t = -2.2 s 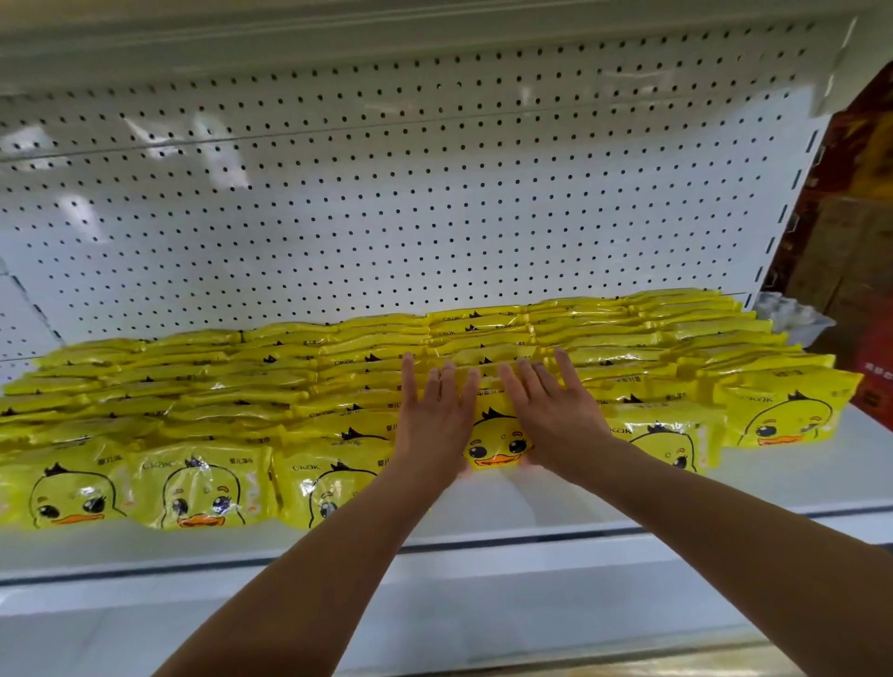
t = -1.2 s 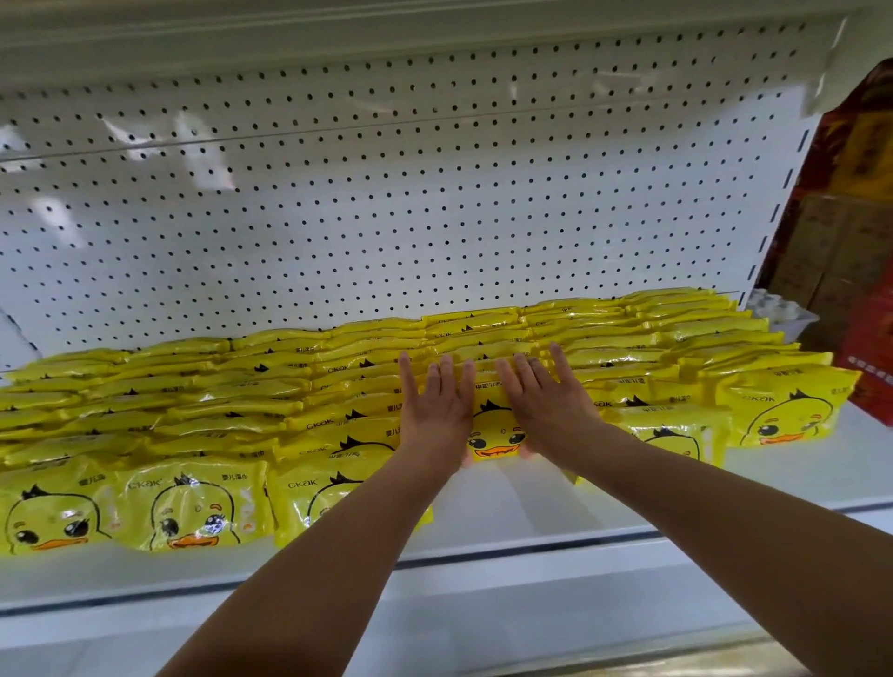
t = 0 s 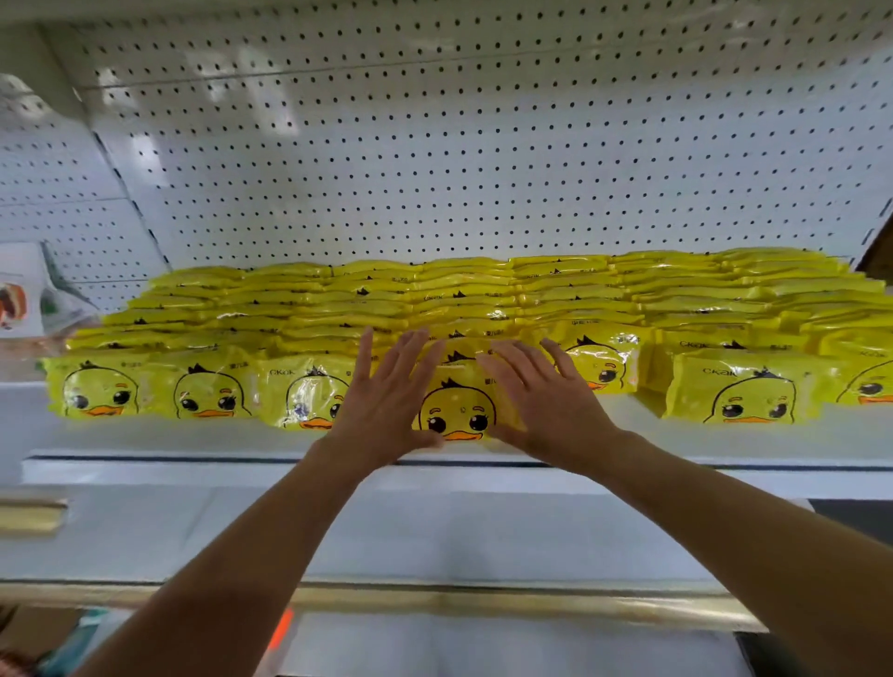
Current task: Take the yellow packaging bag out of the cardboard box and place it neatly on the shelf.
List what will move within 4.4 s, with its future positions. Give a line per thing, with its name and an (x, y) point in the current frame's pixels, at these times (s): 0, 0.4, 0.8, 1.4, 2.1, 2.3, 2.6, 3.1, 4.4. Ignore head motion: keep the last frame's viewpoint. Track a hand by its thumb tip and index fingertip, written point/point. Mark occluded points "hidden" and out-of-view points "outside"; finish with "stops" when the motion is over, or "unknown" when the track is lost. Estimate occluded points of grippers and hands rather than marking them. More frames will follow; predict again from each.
yellow duck-print bag: (458, 402) (455, 387) (454, 382) (451, 377) stops
yellow duck-print bag: (310, 394) (310, 394) (310, 394) (310, 394) (310, 394) (310, 394) (310, 394) (331, 403) (339, 379)
left hand: (447, 445)/(439, 339) (440, 425)/(436, 320) (431, 429)/(432, 327) (426, 424)/(425, 327) (429, 420)/(426, 327) (424, 422)/(424, 328) (395, 407)/(383, 327) (306, 438)/(293, 349) (320, 419)/(313, 324)
right hand: (487, 430)/(487, 362) (473, 427)/(480, 341) (466, 418)/(474, 328) (471, 413)/(476, 326) (474, 405)/(475, 324) (472, 407)/(474, 327) (447, 401)/(458, 325) (371, 430)/(368, 359) (361, 415)/(363, 325)

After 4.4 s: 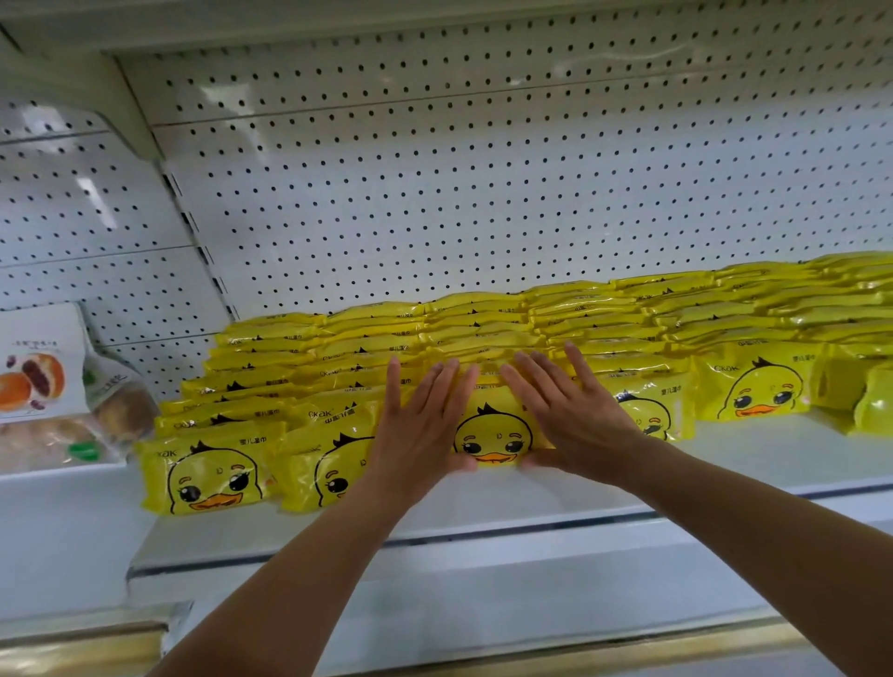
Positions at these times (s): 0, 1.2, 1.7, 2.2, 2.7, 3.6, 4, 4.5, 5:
yellow duck-print bag: (338, 461) (338, 461) (360, 453) (362, 447) (367, 433) (362, 430) (353, 430) stops
yellow duck-print bag: (212, 470) (212, 470) (212, 470) (212, 470) (212, 470) (212, 470) (212, 470) (233, 470) (238, 457)
left hand: (475, 476)/(456, 370) (443, 486)/(434, 386) (332, 518)/(308, 416) (327, 506)/(318, 402) (338, 476)/(324, 381) (337, 464)/(327, 382) (287, 480)/(264, 392) (218, 505)/(180, 418) (215, 502)/(215, 417)
right hand: (524, 467)/(516, 366) (513, 459)/(492, 377) (415, 495)/(394, 411) (383, 491)/(378, 392) (380, 472)/(382, 377) (384, 465)/(380, 377) (336, 459)/(349, 391) (274, 504)/(261, 424) (235, 487)/(247, 407)

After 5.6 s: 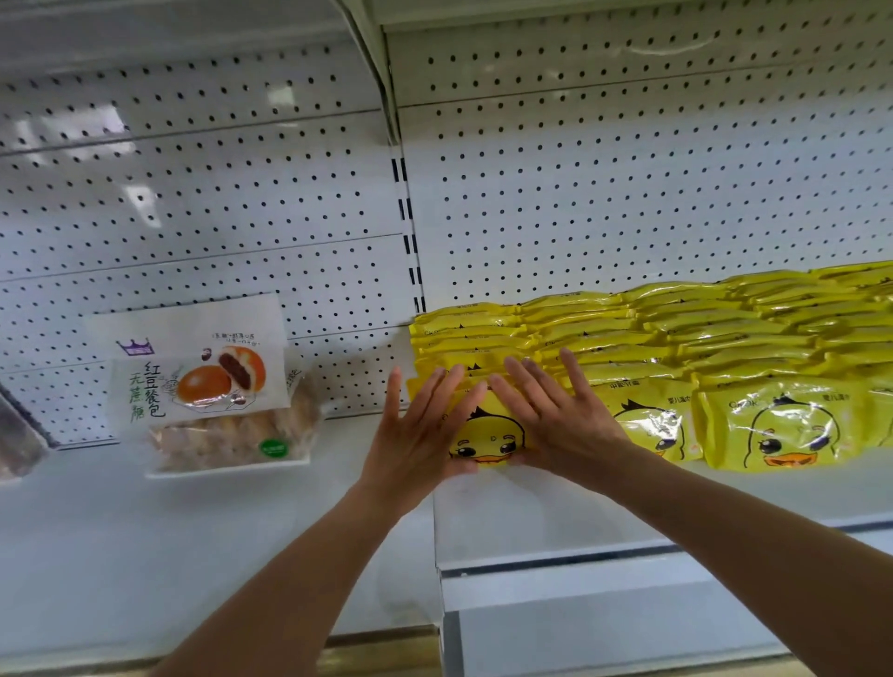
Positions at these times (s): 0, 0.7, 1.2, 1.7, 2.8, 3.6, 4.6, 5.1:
yellow duck-print bag: (484, 430) (487, 427) (481, 425) (463, 435) (463, 435) (463, 435) hidden hidden
left hand: (473, 467)/(470, 382) (512, 466)/(503, 385) (520, 454)/(544, 394) (584, 463)/(592, 390) (795, 446)/(841, 425) outside outside outside
right hand: (506, 456)/(505, 373) (570, 455)/(564, 372) (589, 438)/(580, 369) (642, 450)/(641, 374) (880, 425)/(842, 376) outside outside outside

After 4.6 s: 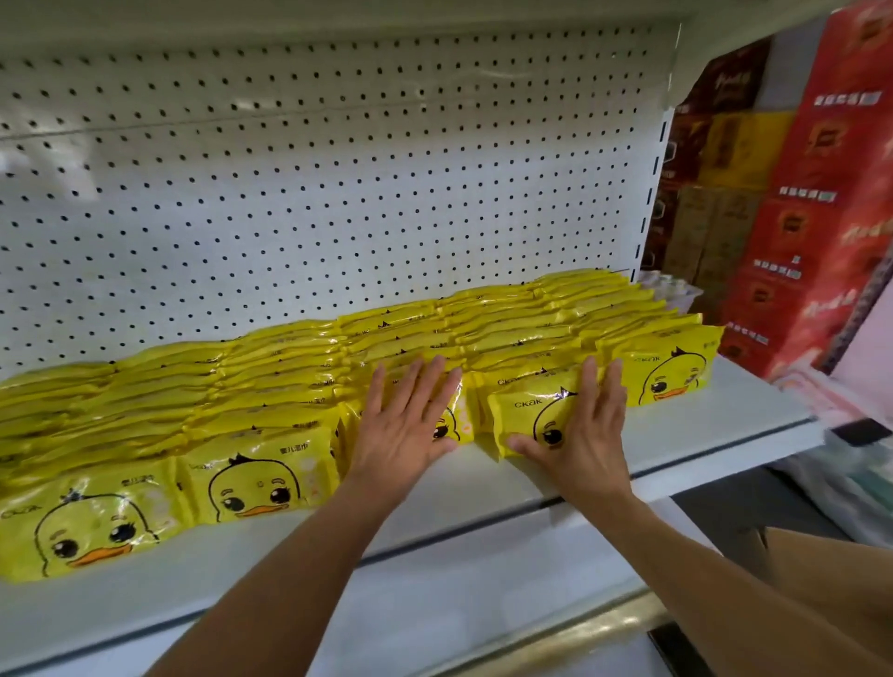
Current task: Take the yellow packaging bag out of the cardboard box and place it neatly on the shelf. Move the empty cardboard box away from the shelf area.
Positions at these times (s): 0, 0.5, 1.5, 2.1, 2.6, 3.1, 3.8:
open cardboard box: (830, 586) (830, 586) (830, 586) (830, 586) (830, 586) (830, 586) outside
left hand: (455, 443)/(448, 367) (487, 423)/(467, 364) (568, 449)/(600, 389) (553, 471)/(562, 392) (670, 594)/(662, 536) outside outside
right hand: (504, 432)/(585, 362) (513, 430)/(591, 357) (631, 370)/(684, 335) (641, 398)/(679, 370) (787, 556)/(815, 521) outside outside

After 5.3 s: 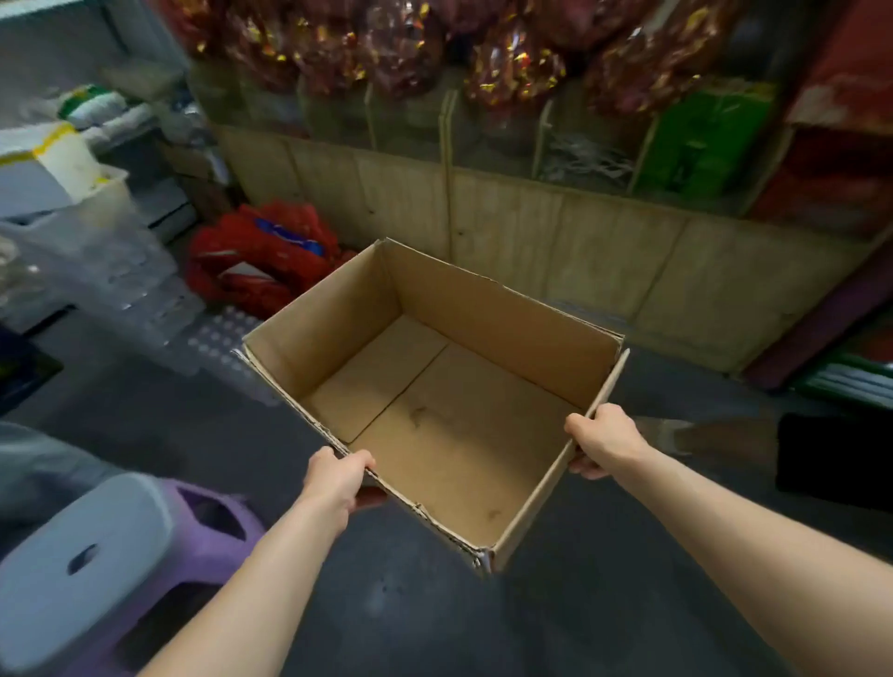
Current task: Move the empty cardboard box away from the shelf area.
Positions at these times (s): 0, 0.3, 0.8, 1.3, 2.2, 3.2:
open cardboard box: (435, 398) (668, 403) outside outside outside outside
left hand: (371, 464)/(357, 457) (574, 444)/(552, 429) (857, 454)/(836, 441) outside outside outside
right hand: (573, 421)/(574, 434) (801, 451)/(805, 466) outside outside outside outside

